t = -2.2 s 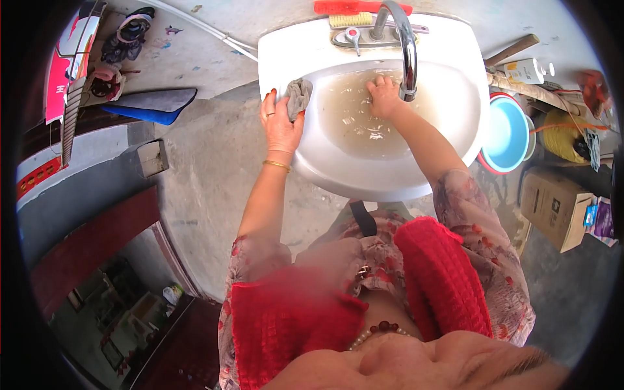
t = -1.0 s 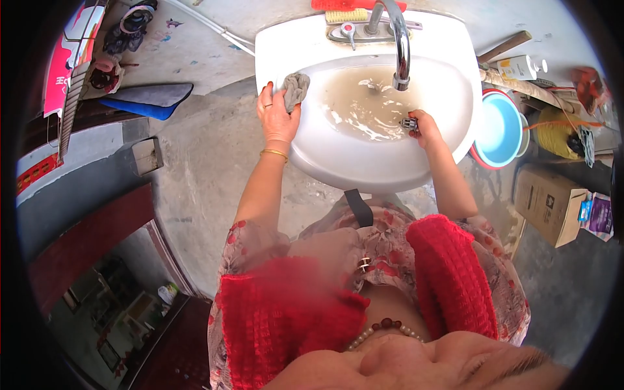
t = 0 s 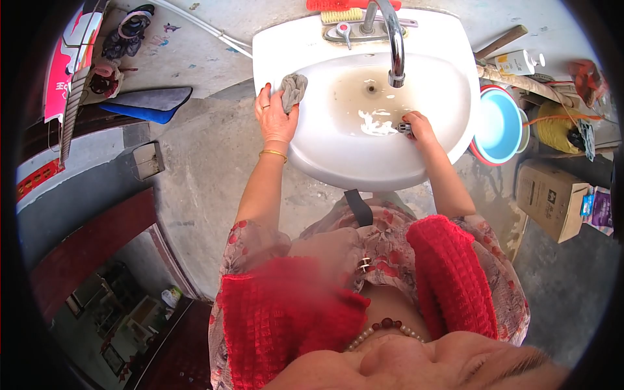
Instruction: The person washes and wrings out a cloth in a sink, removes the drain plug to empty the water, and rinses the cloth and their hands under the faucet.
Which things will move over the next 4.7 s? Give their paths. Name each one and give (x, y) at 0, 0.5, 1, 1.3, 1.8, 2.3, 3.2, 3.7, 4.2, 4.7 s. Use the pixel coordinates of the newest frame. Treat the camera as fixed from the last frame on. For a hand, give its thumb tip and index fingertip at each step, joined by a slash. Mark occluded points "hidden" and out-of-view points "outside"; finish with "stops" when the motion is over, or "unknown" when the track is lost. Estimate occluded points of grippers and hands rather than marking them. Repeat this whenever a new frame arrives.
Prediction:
metal drain plug: (405, 128) (404, 127) (404, 127) (403, 127) (402, 127) (400, 126) (382, 97) (375, 91) (371, 90) (370, 89)
right hand: (406, 116)/(402, 117) (406, 115)/(402, 117) (406, 115)/(401, 117) (405, 115)/(402, 118) (404, 115)/(401, 118) (401, 114)/(399, 117) (383, 91)/(385, 94) (376, 83)/(380, 87) (374, 82)/(379, 82) (398, 47)/(404, 37)

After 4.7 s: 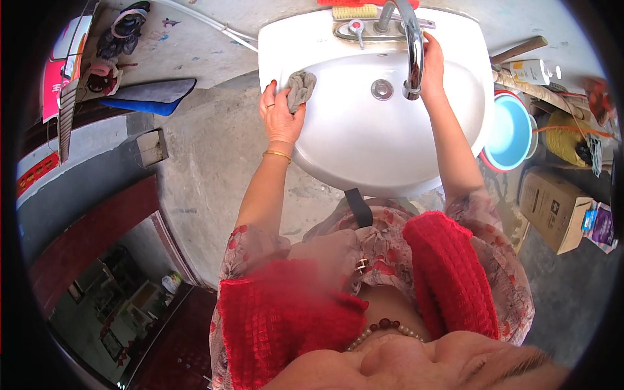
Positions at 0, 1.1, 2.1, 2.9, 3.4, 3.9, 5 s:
right hand: (414, 49)/(420, 39) (406, 85)/(404, 72) (380, 130)/(379, 123) (365, 115)/(364, 115) (362, 111)/(362, 111) (364, 111)/(362, 111) (366, 115)/(364, 113)

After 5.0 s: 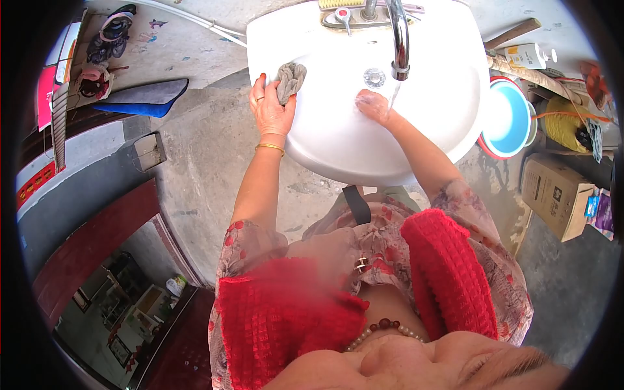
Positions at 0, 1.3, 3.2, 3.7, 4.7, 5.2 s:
right hand: (360, 104)/(358, 103) (371, 123)/(375, 122) stops

